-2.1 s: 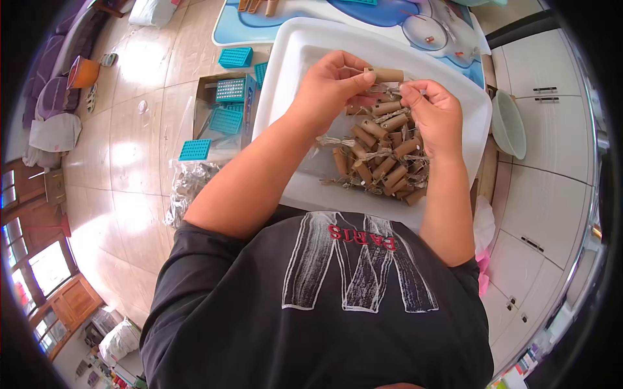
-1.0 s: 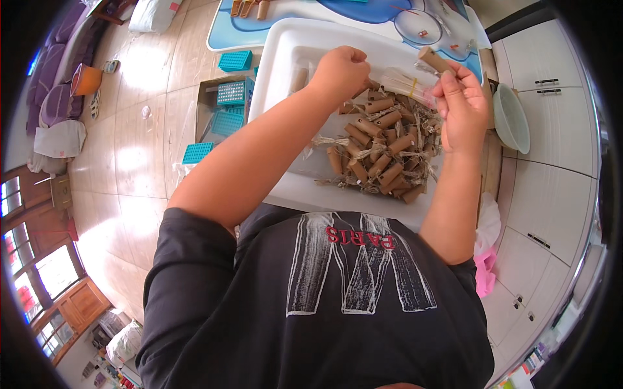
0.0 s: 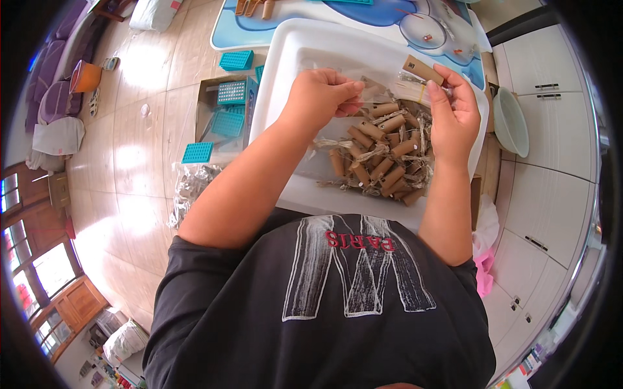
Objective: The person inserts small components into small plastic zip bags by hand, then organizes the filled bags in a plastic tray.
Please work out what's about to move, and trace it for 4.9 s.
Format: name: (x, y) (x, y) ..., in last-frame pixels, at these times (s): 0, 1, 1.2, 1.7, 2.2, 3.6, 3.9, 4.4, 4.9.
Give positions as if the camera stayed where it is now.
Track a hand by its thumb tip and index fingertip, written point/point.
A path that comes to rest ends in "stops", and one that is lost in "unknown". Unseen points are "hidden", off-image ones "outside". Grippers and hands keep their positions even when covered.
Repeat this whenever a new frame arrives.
brown cardboard tube with twine: (422, 69) (385, 101) (384, 96) (368, 103) (369, 106) (377, 105) (377, 105) (376, 104) hidden
small clear zip bag: (375, 92) (368, 111) (372, 108) (368, 107) (376, 102) (380, 101) (379, 102) (379, 101) hidden
left hand: (362, 84)/(356, 90) (379, 107)/(377, 108) (375, 95)/(376, 99) (368, 84)/(376, 88) (368, 86)/(373, 85) (364, 82)/(370, 80) (365, 85)/(371, 82) (363, 86)/(367, 86) (322, 77)/(331, 69)
right hand: (431, 82)/(436, 68) (392, 106)/(389, 94) (399, 96)/(400, 93) (384, 100)/(381, 92) (396, 88)/(396, 80) (402, 88)/(399, 86) (398, 89)/(396, 86) (398, 83)/(394, 89) (453, 72)/(445, 74)

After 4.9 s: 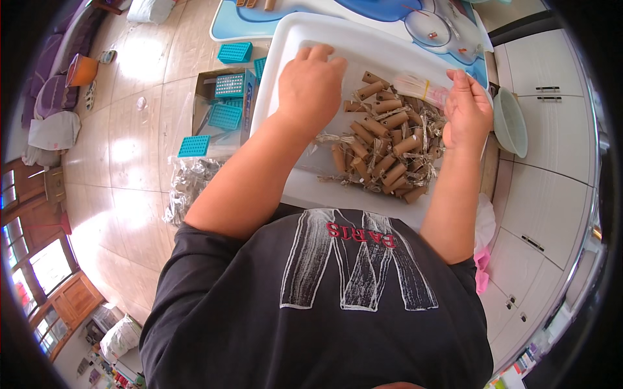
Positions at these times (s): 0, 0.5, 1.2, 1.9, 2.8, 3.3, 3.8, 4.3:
brown cardboard tube with twine: hidden hidden (381, 104) (383, 91) (388, 86) (391, 87) (389, 77) (386, 76)
left hand: (326, 70)/(335, 61) (355, 96)/(358, 92) (379, 83)/(385, 65) (388, 90)/(383, 72) (382, 77)/(395, 88) (379, 72)/(387, 84) (374, 67)/(383, 70) (365, 59)/(385, 69)
right hand: (460, 71)/(451, 72) (414, 79)/(408, 79) (415, 78)/(409, 85) (421, 79)/(415, 87) (437, 80)/(428, 89) (402, 91)/(397, 81) (421, 86)/(412, 75) (448, 92)/(431, 70)

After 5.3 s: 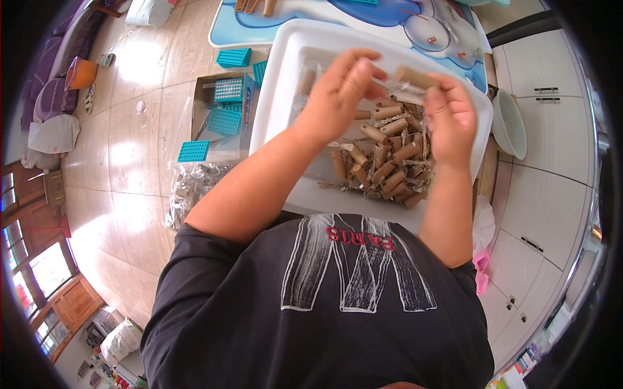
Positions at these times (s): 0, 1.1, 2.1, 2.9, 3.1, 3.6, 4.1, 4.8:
brown cardboard tube with twine: (416, 77) (441, 71) (425, 72) (416, 76) (414, 76) (454, 67) (454, 68) (428, 66)
left hand: (378, 74)/(387, 71) (389, 71)/(386, 61) (402, 80)/(399, 84) (399, 91)/(402, 78) (398, 90)/(398, 81) (378, 85)/(366, 79) (401, 98)/(388, 88) (371, 90)/(373, 80)
right hand: (425, 92)/(422, 80) (457, 83)/(451, 72) (441, 85)/(436, 73) (432, 89)/(424, 82) (430, 91)/(421, 83) (471, 85)/(461, 81) (468, 86)/(458, 80) (436, 75)/(431, 72)

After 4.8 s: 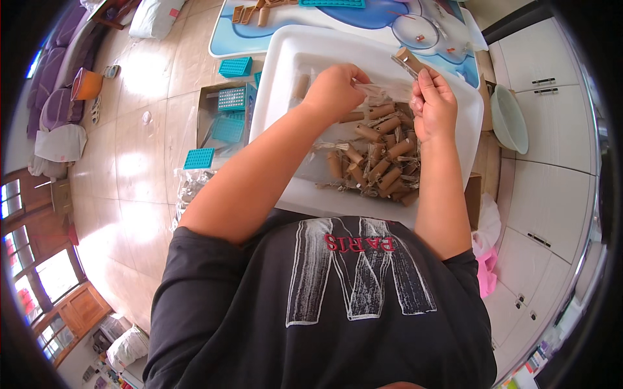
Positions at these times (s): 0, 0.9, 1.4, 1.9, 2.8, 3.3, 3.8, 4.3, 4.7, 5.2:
brown cardboard tube with twine: (414, 63) (408, 69) (381, 99) (367, 89) (362, 99) (362, 109) (375, 115) (360, 100) (363, 104) (367, 104)
small clear zip bag: (373, 92) (365, 88) (359, 104) (365, 97) (364, 98) (368, 102) (374, 111) (367, 95) (369, 98) (369, 101)
left hand: (361, 91)/(363, 82) (351, 80)/(345, 84) (369, 111)/(363, 106) (363, 88)/(368, 93) (360, 81)/(369, 88) (365, 83)/(371, 82) (376, 98)/(378, 96) (354, 74)/(359, 74) (360, 79)/(360, 78) (356, 80)/(359, 79)
right hand: (422, 71)/(418, 69) (423, 77)/(420, 67) (397, 100)/(390, 91) (399, 89)/(394, 84) (382, 89)/(381, 92) (392, 85)/(394, 76) (387, 83)/(391, 85) (418, 77)/(409, 79) (386, 88)/(383, 85) (393, 88)/(387, 84)

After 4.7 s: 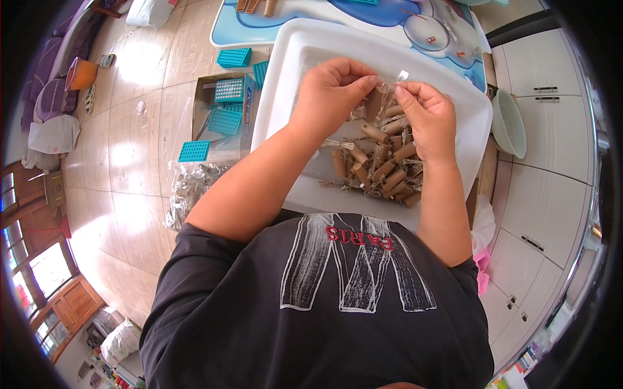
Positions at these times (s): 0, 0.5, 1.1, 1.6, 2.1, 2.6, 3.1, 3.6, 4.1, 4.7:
brown cardboard tube with twine: (373, 104) (377, 104) (366, 96) (307, 69) stops
small clear zip bag: (381, 98) (380, 101) (371, 94) (308, 66) stops
brown cardboard tube with twine: hidden hidden hidden (373, 82) (367, 78) (377, 72) (381, 77) (380, 76) (385, 82) (427, 67)
left hand: (373, 79)/(373, 77) (368, 79)/(371, 78) (362, 72)/(360, 64) (360, 104)/(353, 95) (366, 89)/(355, 74) (377, 85)/(366, 69) (381, 84)/(374, 71) (375, 75)/(373, 69) (382, 84)/(379, 70) (384, 75)/(380, 73)
right hand: (399, 89)/(395, 85) (405, 90)/(399, 85) (401, 83)/(398, 86) (440, 75)/(431, 77) (423, 80)/(419, 83) (416, 84)/(412, 91) (406, 83)/(404, 87) (399, 88)/(401, 96) (401, 84)/(396, 78) (441, 77)/(437, 71)

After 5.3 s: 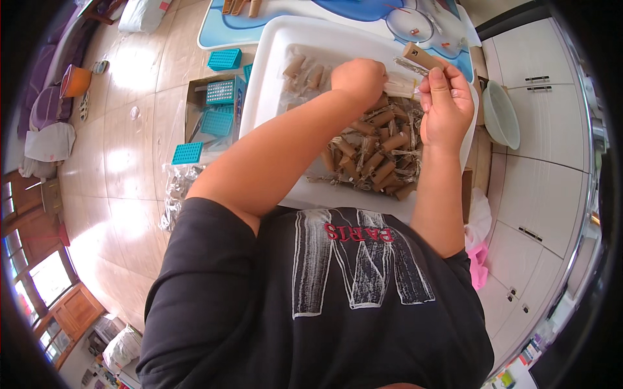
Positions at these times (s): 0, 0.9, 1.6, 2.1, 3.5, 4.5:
brown cardboard tube with twine: (422, 57) (416, 64) (376, 85) (363, 95) stops
small clear zip bag: hidden (373, 82) (365, 98) (363, 98) (366, 91) (363, 93)
left hand: (386, 82)/(377, 79) (354, 77)/(346, 80) (373, 98)/(368, 95) (367, 80)/(370, 86) (356, 71)/(359, 68) (346, 67)/(353, 70)
right hand: (437, 67)/(435, 59) (426, 73)/(427, 62) (395, 84)/(389, 73) (378, 91)/(371, 83) (436, 67)/(431, 68) (387, 75)/(381, 77)

